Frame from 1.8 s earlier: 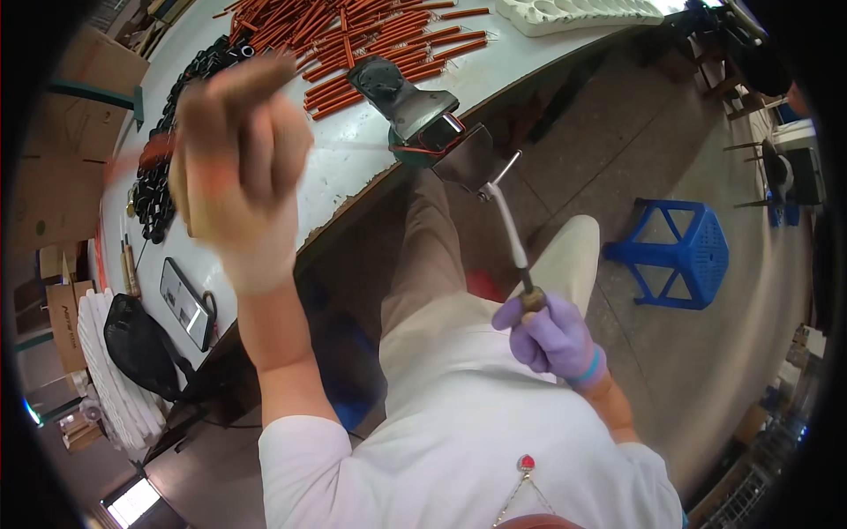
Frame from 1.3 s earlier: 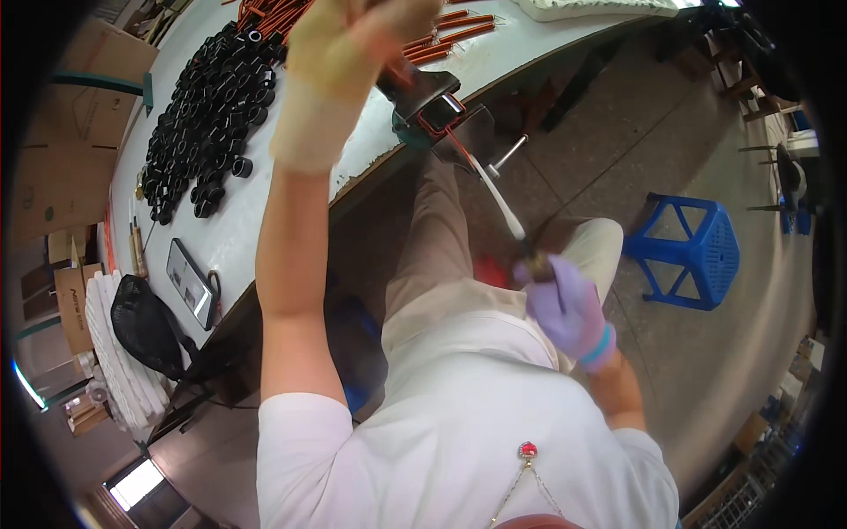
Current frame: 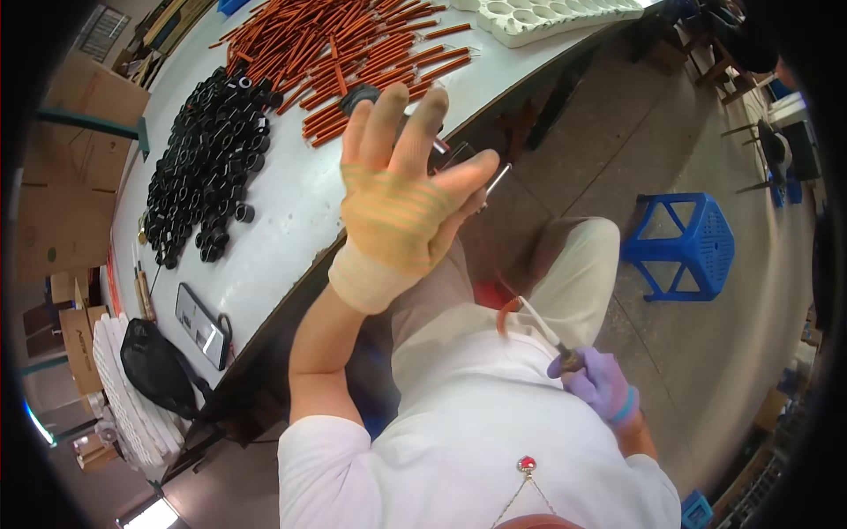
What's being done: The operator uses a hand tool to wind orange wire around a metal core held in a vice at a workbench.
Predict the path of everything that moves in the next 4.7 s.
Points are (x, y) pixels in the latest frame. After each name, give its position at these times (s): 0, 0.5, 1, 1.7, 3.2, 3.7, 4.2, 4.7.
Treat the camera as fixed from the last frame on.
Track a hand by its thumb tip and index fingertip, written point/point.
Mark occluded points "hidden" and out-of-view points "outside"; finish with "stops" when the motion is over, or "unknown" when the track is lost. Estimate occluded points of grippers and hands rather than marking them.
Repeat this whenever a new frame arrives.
hook tool with wooden handle: (556, 343) (512, 267) (446, 191) (524, 284) (516, 295) (528, 306) (524, 308) (532, 308)
orange coiled wire: (507, 315) (434, 185) (295, 117) (447, 198) (435, 245) (443, 267) (464, 269) (482, 275)
left hand: (463, 204)/(482, 162) (420, 125)/(287, 41) (378, 100)/(339, 45) (429, 150)/(392, 66) (430, 158)/(425, 66) (409, 151)/(439, 84) (429, 168)/(464, 101) (413, 151)/(441, 104)
right hand: (561, 369)/(557, 370) (534, 314)/(528, 301) (490, 255)/(483, 249) (541, 325)/(533, 317) (545, 326)/(528, 345) (555, 329)/(535, 355) (551, 326)/(537, 357) (560, 323)/(542, 363)

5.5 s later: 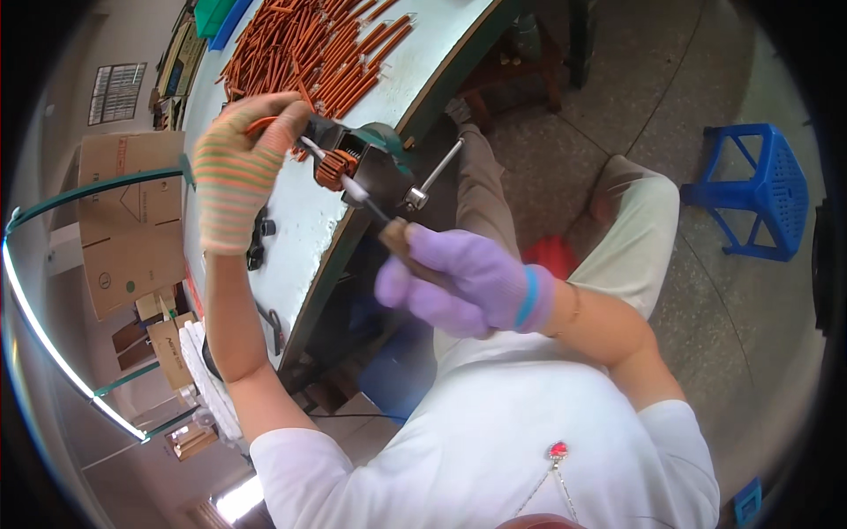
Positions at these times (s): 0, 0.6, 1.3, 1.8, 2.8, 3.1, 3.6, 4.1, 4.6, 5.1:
hook tool with wooden handle: (365, 200) (436, 239) (383, 230) (558, 257) (554, 311) (448, 212) (405, 233) (570, 325) (467, 254) (378, 198)
orange coiled wire: (265, 126) (316, 161) (303, 134) (465, 247) (459, 251) (392, 51) (295, 124) (516, 290) (362, 178) (267, 110)
left hand: (302, 126)/(298, 100) (306, 133)/(293, 96) (290, 81)/(294, 56) (427, 178)/(507, 150) (377, 208)/(398, 114) (417, 63)/(441, 29) (310, 113)/(312, 94) (387, 203)/(429, 166) (317, 149)/(311, 105) (306, 110)/(299, 107)
right hand: (426, 234)/(414, 305) (483, 265)/(470, 328) (426, 278)/(416, 333) (553, 304)/(534, 326) (562, 349)/(551, 341) (500, 260)/(486, 293) (428, 275)/(427, 316) (584, 355)/(574, 375) (510, 301)/(501, 329) (438, 261)/(433, 308)

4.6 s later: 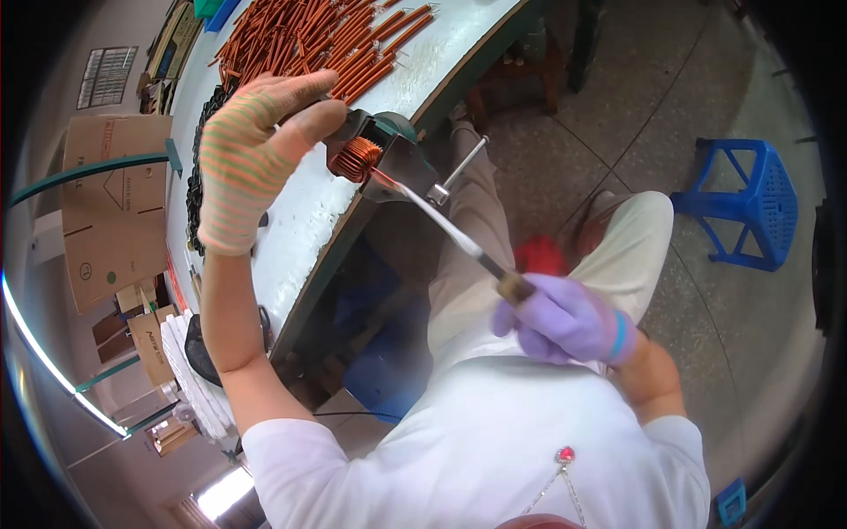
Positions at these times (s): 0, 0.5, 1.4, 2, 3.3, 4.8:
hook tool with wooden handle: (479, 254) (392, 192) (550, 311) (522, 286) (409, 185) (427, 120)
orange coiled wire: (373, 169) (280, 87) (487, 272) (454, 257) (364, 150) (411, 208)
left hand: (328, 135)/(326, 87) (323, 91)/(314, 88) (405, 197)/(438, 140) (374, 174)/(388, 148) (327, 104)/(327, 94) (341, 179)/(305, 140)
right hand: (523, 303)/(511, 331) (453, 261)/(446, 309) (560, 349)/(547, 369) (538, 330)/(525, 350) (475, 258)/(471, 254) (437, 234)/(422, 215)

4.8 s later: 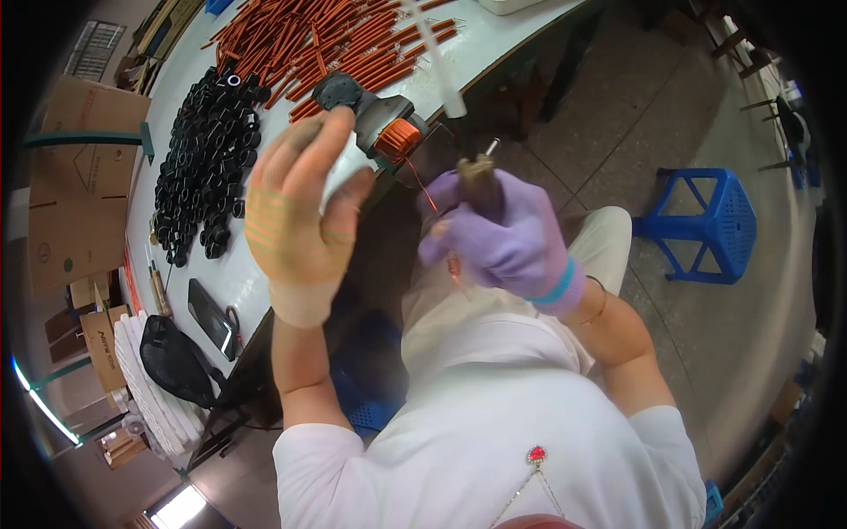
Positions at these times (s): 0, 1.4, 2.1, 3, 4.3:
hook tool with wooden handle: (458, 119) (553, 148) (542, 188) (601, 293) (611, 315)
orange coiled wire: (430, 201) (439, 179) (435, 202) (373, 136) (515, 234)
left hand: (369, 161)/(354, 109) (422, 182)/(389, 94) (435, 180)/(420, 101) (353, 73)/(354, 36) (444, 187)/(460, 157)
right hand: (458, 227)/(437, 210) (495, 227)/(472, 223) (492, 281)/(459, 267) (585, 328)/(570, 340) (601, 341)/(597, 349)

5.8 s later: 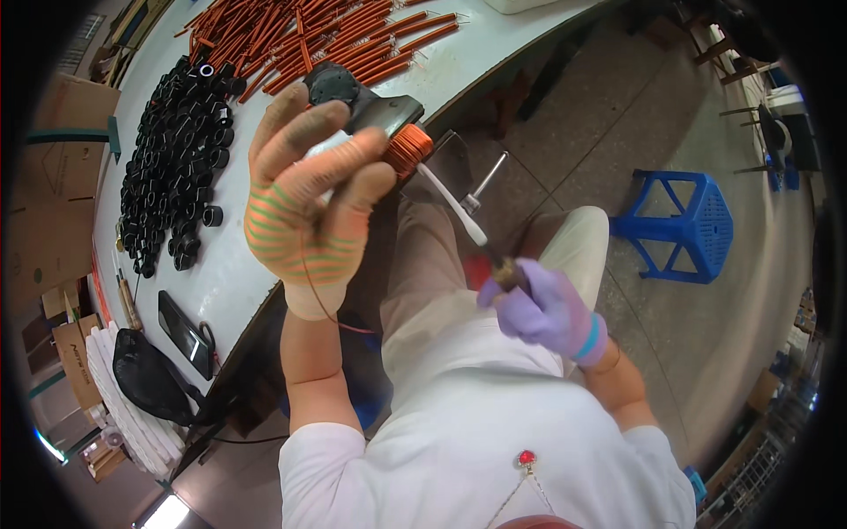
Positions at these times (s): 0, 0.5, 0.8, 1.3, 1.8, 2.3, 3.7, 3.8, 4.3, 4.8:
hook tool with wooden handle: (483, 243) (536, 293) (513, 249) (469, 182) (534, 310) (551, 246) (438, 301) (438, 274) (449, 325) (506, 226)
black ring core: (406, 149) (406, 149) (406, 149) (406, 149) (406, 149) (379, 86) hidden hidden hidden hidden
orange coiled wire: (404, 151) (422, 138) (421, 137) (417, 144) (404, 148) (373, 89) hidden hidden hidden hidden
black ring core: (212, 216) (212, 216) (212, 216) (212, 216) (212, 216) (212, 216) (212, 216) (218, 215) (319, 252) (399, 141)
left hand: (401, 173)/(379, 146) (433, 208)/(450, 160) (417, 185)/(420, 176) (373, 115)/(363, 90) (423, 245)/(404, 189) (376, 100)/(339, 4) (215, 223)/(207, 189) (220, 224)/(213, 186) (343, 237)/(323, 207) (392, 166)/(387, 124)
right hand: (491, 295)/(490, 298) (538, 329)/(534, 326) (532, 312)/(509, 315) (499, 254)/(500, 241) (542, 349)/(538, 346) (563, 294)/(549, 295) (469, 333)/(462, 340) (468, 319)/(458, 329) (486, 364)/(479, 354) (518, 276)/(503, 275)

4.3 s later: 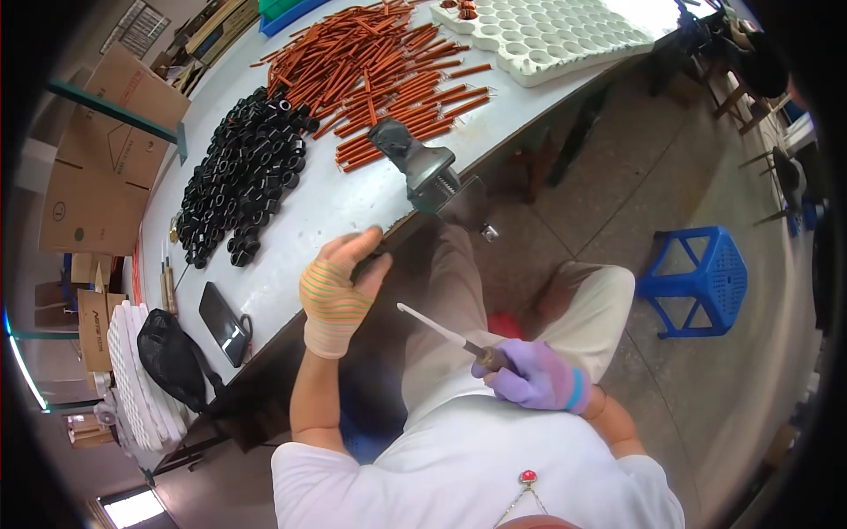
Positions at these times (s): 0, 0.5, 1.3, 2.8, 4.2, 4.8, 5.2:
hook tool with wooden handle: (466, 344) (521, 265) (538, 239) (481, 214) (486, 222) (470, 213) (555, 374)
black ring core: (368, 262) (443, 179) (444, 187) (444, 187) (444, 187) (444, 187) hidden
orange coiled wire: hidden hidden (347, 104) (422, 122) (336, 152) (354, 114) (493, 353)
left hand: (387, 257)/(377, 227) (432, 202)/(432, 168) (372, 125)/(367, 102) (415, 169)/(429, 164) (402, 143)/(406, 115) (395, 113)/(398, 88) (478, 233)/(501, 194)
right hand: (494, 380)/(489, 373) (529, 307)/(517, 308) (535, 278)/(525, 294) (508, 264)/(507, 237) (513, 274)/(516, 258) (505, 267)/(515, 256) (557, 392)/(555, 391)

